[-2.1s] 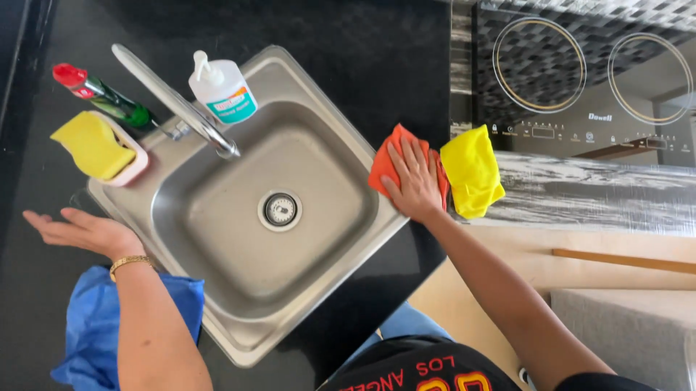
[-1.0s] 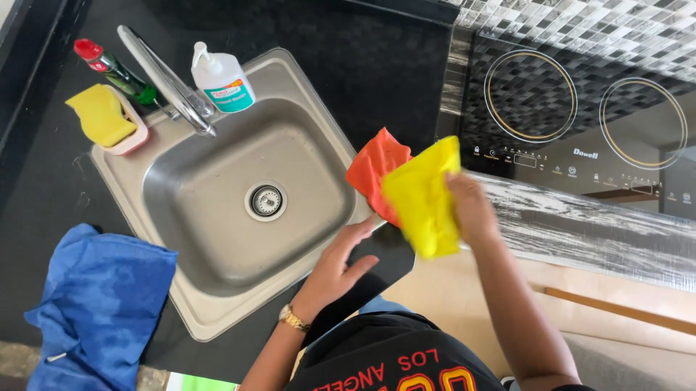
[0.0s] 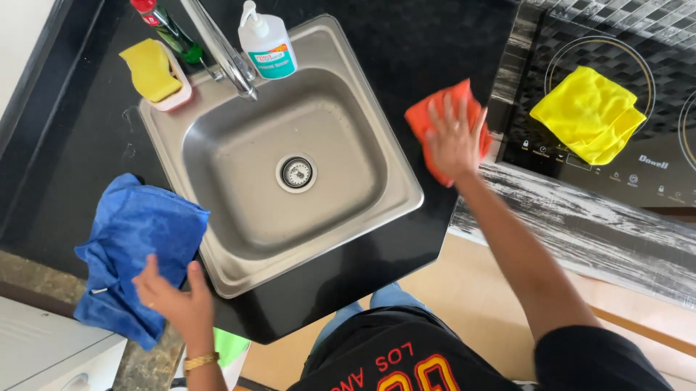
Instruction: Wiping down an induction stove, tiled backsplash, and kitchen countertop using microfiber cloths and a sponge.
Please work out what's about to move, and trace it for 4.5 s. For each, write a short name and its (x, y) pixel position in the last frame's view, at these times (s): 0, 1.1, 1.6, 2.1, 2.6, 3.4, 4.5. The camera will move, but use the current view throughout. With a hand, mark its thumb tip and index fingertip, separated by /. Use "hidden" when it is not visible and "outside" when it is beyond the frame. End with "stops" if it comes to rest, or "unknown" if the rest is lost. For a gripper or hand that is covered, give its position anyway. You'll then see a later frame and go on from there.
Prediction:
orange microfiber cloth: (447, 130) (454, 212) (442, 148) (438, 217) (255, 292) (95, 77) (185, 261)
blue microfiber cloth: (139, 255) (143, 262) (335, 157) (473, 97) stops
left hand: (196, 263)/(157, 256) (108, 310)/(119, 259) (293, 175)/(315, 151) (492, 159)/(492, 126) (172, 258)/(183, 243) (165, 281)/(150, 265) (161, 319)/(107, 287)
right hand: (426, 133)/(428, 106) (428, 214)/(443, 187) (424, 143)/(423, 121) (412, 232)/(409, 211) (264, 315)/(239, 311) (87, 84)/(89, 52) (190, 238)/(191, 236)

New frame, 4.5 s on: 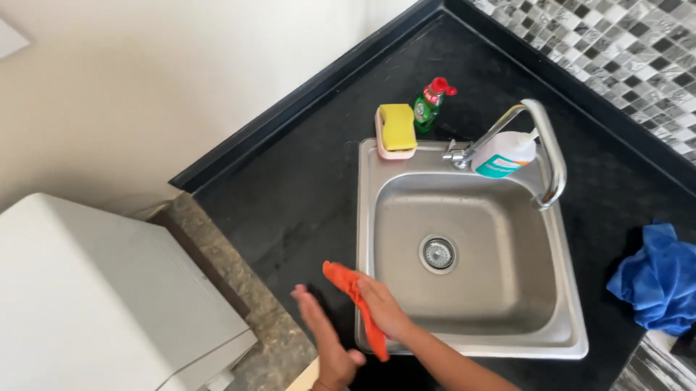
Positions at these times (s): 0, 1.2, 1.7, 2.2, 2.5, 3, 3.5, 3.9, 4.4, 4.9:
orange microfiber cloth: (357, 302) (362, 59) (384, 64) (338, 112) (333, 152) (347, 112) (371, 158) (347, 251) (337, 127) (356, 127)
pink dish with yellow sponge: (396, 130) (396, 130) (396, 130) (396, 130) (396, 130) (399, 146) (418, 214) (443, 247) (452, 257) (569, 169)
left hand: (361, 363)/(305, 298) (383, 65)/(383, 47) (402, 71)/(410, 51) (363, 115)/(365, 92) (357, 152)/(355, 127) (376, 112)/(372, 91) (399, 168)/(400, 141) (380, 250)/(364, 216) (364, 125)/(356, 103) (379, 132)/(379, 111)

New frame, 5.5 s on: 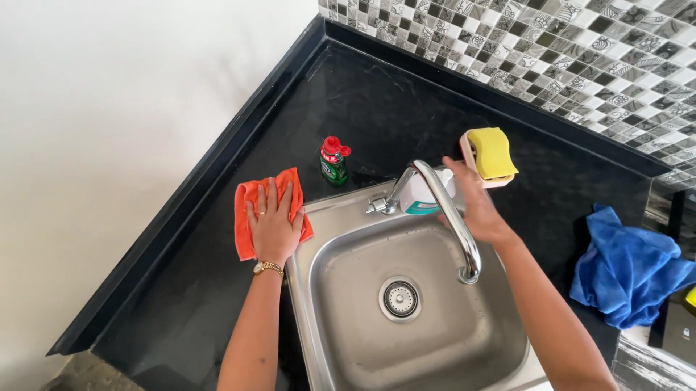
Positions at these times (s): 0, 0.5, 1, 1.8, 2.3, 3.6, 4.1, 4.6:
orange microfiber cloth: (272, 213) (270, 212) (269, 212) (309, 181) (357, 183) (321, 82) (253, 172) (254, 267)
white pump soap bottle: (425, 191) (442, 131) (442, 123) stops
green dish soap bottle with red cap: (334, 161) (334, 161) (334, 161) (406, 147) (423, 148) (414, 135) (410, 137) (399, 141)
left hand: (300, 208)/(289, 185) (299, 207)/(289, 185) (298, 207)/(287, 184) (339, 181)/(339, 161) (377, 197)/(389, 187) (347, 81)/(341, 62) (278, 165)/(265, 143) (284, 254)/(265, 234)
right hand: (439, 215)/(448, 158) (427, 144)/(464, 122) (375, 161)/(376, 137) (395, 158)/(414, 122) (406, 163)/(447, 140) (418, 162)/(437, 155) (406, 160)/(429, 145) (385, 164)/(409, 148)

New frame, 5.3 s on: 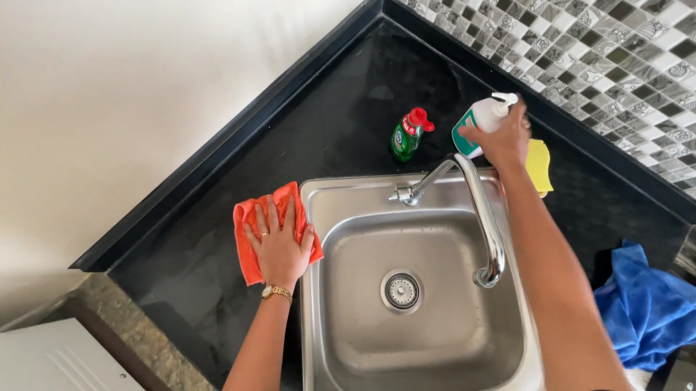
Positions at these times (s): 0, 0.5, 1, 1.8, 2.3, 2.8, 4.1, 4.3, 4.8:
pink dish with yellow sponge: (535, 167) (535, 167) (535, 167) (535, 167) (535, 167) (535, 167) (446, 145) (425, 149) (418, 153)
white pump soap bottle: (481, 126) (461, 51) (351, 150) (346, 150) stops
green dish soap bottle with red cap: (409, 135) (409, 135) (409, 135) (401, 144) (372, 155) (372, 158) (375, 152) stops
right hand: (463, 131)/(513, 110) (472, 84)/(463, 25) (373, 144)/(332, 141) (412, 144)/(394, 131) (370, 170)/(369, 138) (369, 141)/(367, 137) (450, 176)/(439, 127) (420, 174)/(404, 136) (419, 181)/(394, 139)

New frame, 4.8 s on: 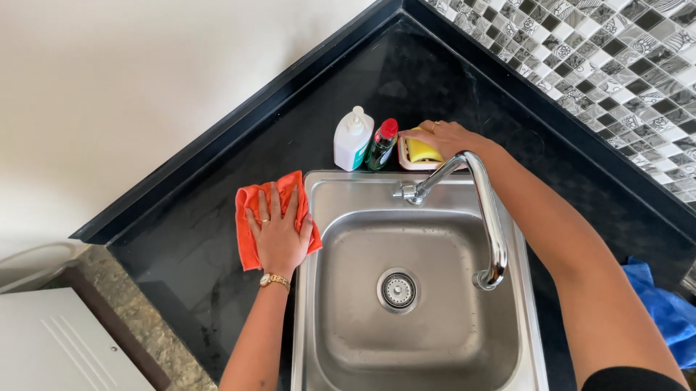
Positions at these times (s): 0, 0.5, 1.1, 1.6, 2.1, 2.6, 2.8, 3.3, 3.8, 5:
orange microfiber cloth: (276, 219) (276, 221) (280, 243) (279, 297) (278, 172) (273, 188) (277, 243) (278, 317) stops
pink dish with yellow sponge: (426, 150) (422, 149) (427, 146) (424, 149) (439, 136) (509, 256) (442, 306) (310, 175) (312, 153) (309, 150)
left hand: (306, 215)/(295, 191) (306, 215)/(295, 190) (305, 241)/(297, 216) (311, 293)/(296, 259) (310, 172)/(301, 147) (304, 188)/(296, 163) (306, 242)/(297, 213) (309, 319)/(296, 283) stops
right hand: (425, 179)/(403, 134) (425, 182)/(401, 135) (437, 181)/(426, 111) (435, 177)/(418, 115) (436, 174)/(447, 105) (488, 280)/(537, 234) (420, 335)/(464, 280) (293, 205)/(331, 160) (292, 173)/(326, 144) (298, 173)/(320, 158)

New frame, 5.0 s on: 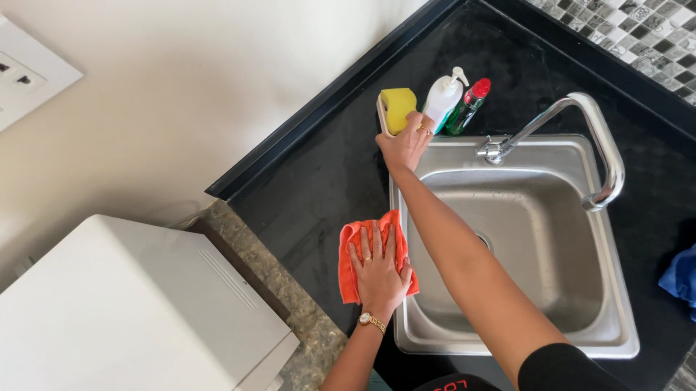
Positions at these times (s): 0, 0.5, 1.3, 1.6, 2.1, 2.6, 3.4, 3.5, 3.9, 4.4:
orange microfiber cloth: (376, 257) (376, 258) (378, 281) (371, 240) (272, 198) (387, 295) (398, 223) (397, 261) (619, 357) (432, 369)
pink dish with yellow sponge: (397, 113) (395, 122) (526, 232) stops
left hand: (405, 257)/(392, 228) (404, 259)/(392, 227) (408, 285)/(399, 250) (405, 241)/(395, 210) (297, 180)/(270, 171) (387, 285)/(365, 266) (385, 341)/(352, 297) (380, 343)/(349, 297) (383, 334)/(363, 297) (387, 319)/(369, 293)
right hand: (385, 135)/(410, 118) (384, 146)/(412, 130) (513, 255)/(544, 242) (511, 256)/(540, 241) (550, 272)/(570, 258) (435, 310)/(411, 271) (382, 224)/(396, 197) (385, 272)/(389, 245) (577, 340)/(608, 327) (406, 383)/(400, 353)

